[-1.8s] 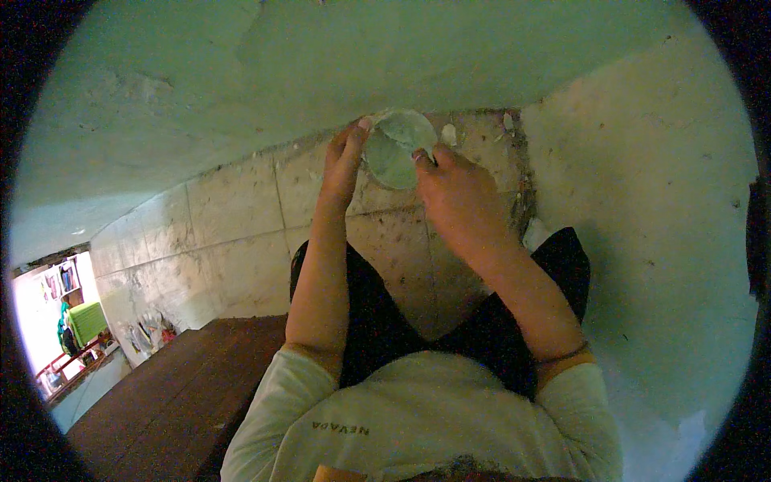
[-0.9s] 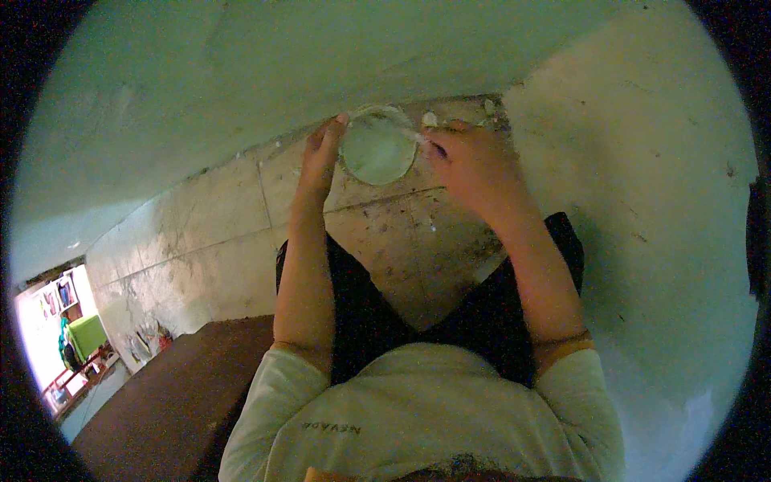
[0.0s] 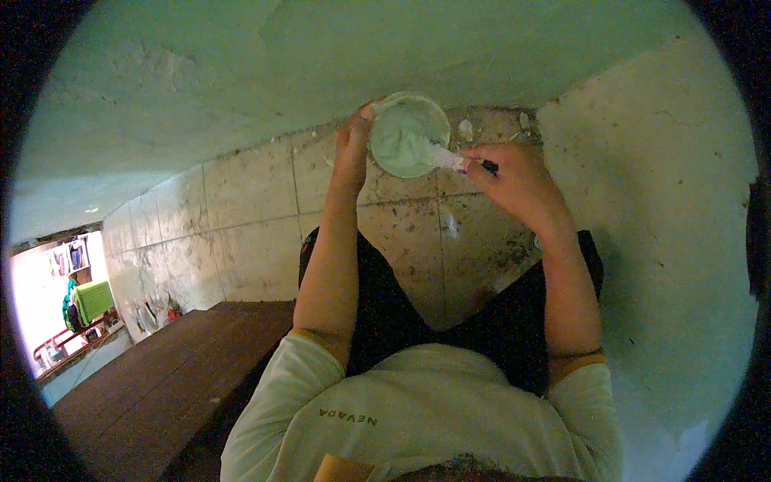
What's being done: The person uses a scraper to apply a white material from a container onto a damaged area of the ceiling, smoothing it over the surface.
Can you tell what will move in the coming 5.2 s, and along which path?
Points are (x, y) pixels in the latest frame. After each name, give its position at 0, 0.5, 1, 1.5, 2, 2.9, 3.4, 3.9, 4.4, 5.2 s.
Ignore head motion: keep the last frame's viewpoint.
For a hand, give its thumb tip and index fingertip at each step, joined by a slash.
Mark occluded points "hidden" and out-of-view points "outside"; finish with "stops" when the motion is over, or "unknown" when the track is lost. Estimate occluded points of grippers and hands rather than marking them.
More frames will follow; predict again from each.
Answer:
round plastic tub of white putty: (408, 135) (402, 123) (409, 130) (404, 127) (421, 120) (448, 96) (441, 120) (445, 125) stops
metal scraper with black handle: (448, 159) (430, 160) (429, 148) (440, 154) (466, 142) (617, 12) (628, 9) (637, 17) (603, 30) (627, 24)
left hand: (365, 111)/(380, 106) (355, 108)/(368, 97) (359, 111)/(378, 112) (356, 111)/(374, 107) (369, 101)/(392, 99) (378, 68)/(411, 63) (387, 93)/(414, 92) (389, 100)/(415, 99) (393, 104)/(417, 100) (397, 104)/(419, 105)
right hand: (468, 165)/(469, 153) (448, 167)/(445, 165) (449, 160)/(446, 150) (463, 163)/(458, 162) (488, 170)/(493, 158) (651, 58)/(638, 61) (666, 49)/(658, 59) (669, 65)/(661, 72) (643, 78)/(636, 81) (659, 77)/(651, 80)

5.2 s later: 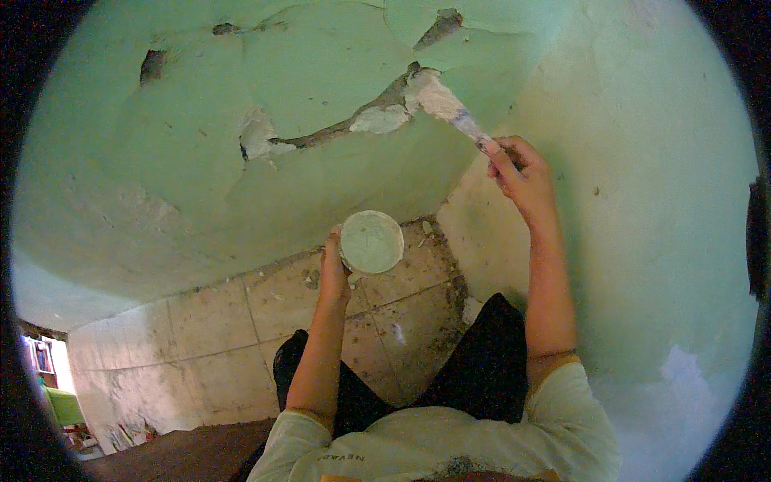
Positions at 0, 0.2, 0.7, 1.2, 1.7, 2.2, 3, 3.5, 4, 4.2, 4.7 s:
metal scraper with black handle: (465, 123) (471, 123) (463, 136) (449, 139) (465, 133) (443, 119) (450, 129) (447, 129) (455, 132) (457, 131) (448, 130)
right hand: (492, 147)/(491, 151) (492, 147)/(493, 151) (485, 162)/(484, 166) (472, 158)/(473, 159) (484, 151)/(483, 154) (460, 137)/(459, 136) (464, 155)/(467, 141) (463, 153)/(468, 141) (469, 158)/(473, 145) (470, 155)/(474, 141) (462, 157)/(465, 142)

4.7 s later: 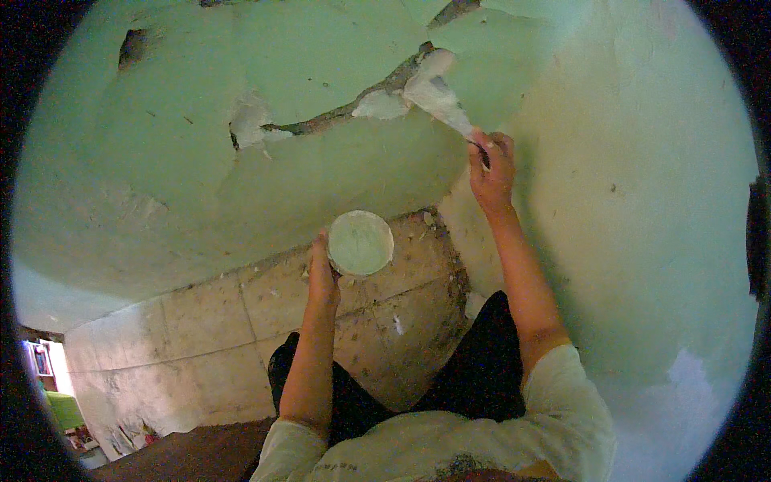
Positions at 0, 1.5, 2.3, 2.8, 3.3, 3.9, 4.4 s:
round plastic tub of white putty: (360, 243) (363, 231) (363, 236) (364, 228) (367, 229) (363, 231) (357, 225)
metal scraper with black handle: (457, 119) (375, 221) (380, 226) (370, 242) (374, 228) (382, 237) (375, 233)
left hand: (319, 234)/(335, 230) (321, 216)/(339, 213) (326, 215)/(341, 215) (327, 214)/(332, 213) (333, 217)/(335, 213) (327, 215)/(336, 218) (314, 218)/(323, 210)
right hand: (471, 149)/(475, 133) (400, 232)/(398, 222) (400, 228)/(397, 221) (390, 246)/(390, 243) (391, 248)/(387, 238) (397, 243)/(393, 233) (388, 238)/(387, 231)

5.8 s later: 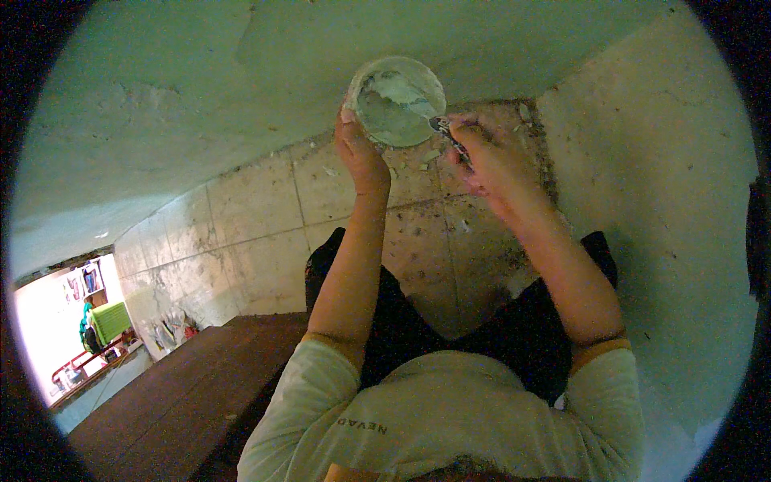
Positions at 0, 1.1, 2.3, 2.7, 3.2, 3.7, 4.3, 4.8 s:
round plastic tub of white putty: (396, 102) (396, 97) (392, 108) (401, 112) (444, 66) hidden hidden hidden
metal scraper with black handle: (431, 118) (427, 121) (434, 130) (428, 138) (541, 78) hidden hidden hidden
left hand: (343, 114)/(356, 95) (344, 108)/(362, 95) (347, 117)/(344, 97) (361, 116)/(356, 102) (366, 71)/(362, 69) unknown
right hand: (452, 127)/(447, 131) (438, 125)/(439, 121) (453, 138)/(454, 129) (437, 155)/(442, 145) (572, 99)/(570, 85) unknown

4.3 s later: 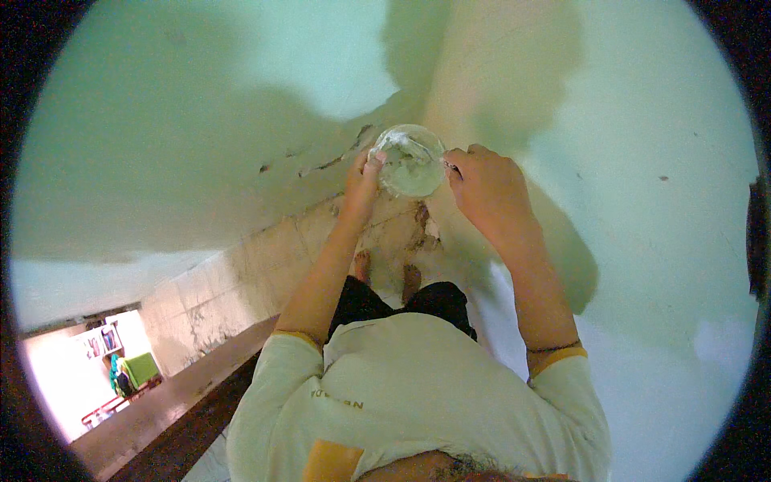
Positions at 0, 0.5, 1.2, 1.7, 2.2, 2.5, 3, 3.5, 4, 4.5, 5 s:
round plastic tub of white putty: (410, 160) (430, 151) (451, 160) (458, 179) (452, 168) (444, 168) (430, 160) (434, 162) (436, 162) (434, 159) (440, 157)
metal scraper with black handle: (437, 159) (431, 152) (481, 174) (478, 184) (471, 187) (461, 191) (456, 188) (454, 192) (454, 179) stops
left hand: (375, 156)/(378, 149) (401, 137)/(406, 129) (417, 150)/(415, 129) (436, 175)/(431, 137) (435, 173)/(422, 137) (425, 174)/(413, 137) (408, 161)/(398, 126) (409, 162)/(398, 131) (415, 163)/(402, 129) (414, 160)/(402, 127) (411, 157)/(403, 128)
right hand: (454, 168)/(455, 165) (464, 183)/(460, 177) (505, 212)/(508, 199) (492, 199)/(496, 189) (483, 199)/(486, 196) (476, 199)/(471, 204) (469, 206)/(474, 200) (463, 206)/(469, 198) (477, 215)/(477, 191) (469, 192)/(474, 187) (467, 185)/(469, 190)

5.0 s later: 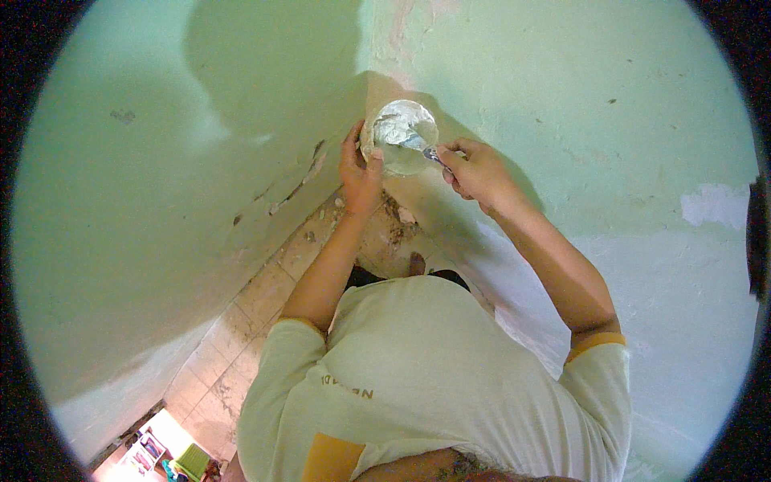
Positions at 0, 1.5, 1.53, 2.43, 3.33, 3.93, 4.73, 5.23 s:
round plastic tub of white putty: (401, 139) (393, 156) (393, 156) (382, 163) (382, 161) (382, 152) (373, 154) (373, 167)
metal scraper with black handle: (424, 148) (416, 176) (416, 177) (408, 183) (398, 177) (394, 177) (400, 163) (397, 176)
left hand: (376, 148)/(358, 125) (378, 162)/(357, 139) (377, 162)/(357, 140) (357, 164)/(348, 144) (348, 163)/(349, 148) (348, 152)/(347, 135) (349, 152)/(336, 136) (349, 167)/(335, 149)
right hand: (437, 153)/(439, 157) (425, 184)/(428, 175) (425, 184)/(427, 177) (422, 196)/(427, 182) (415, 189)/(416, 173) (420, 195)/(414, 182) (427, 173)/(430, 167) (424, 198)/(416, 182)

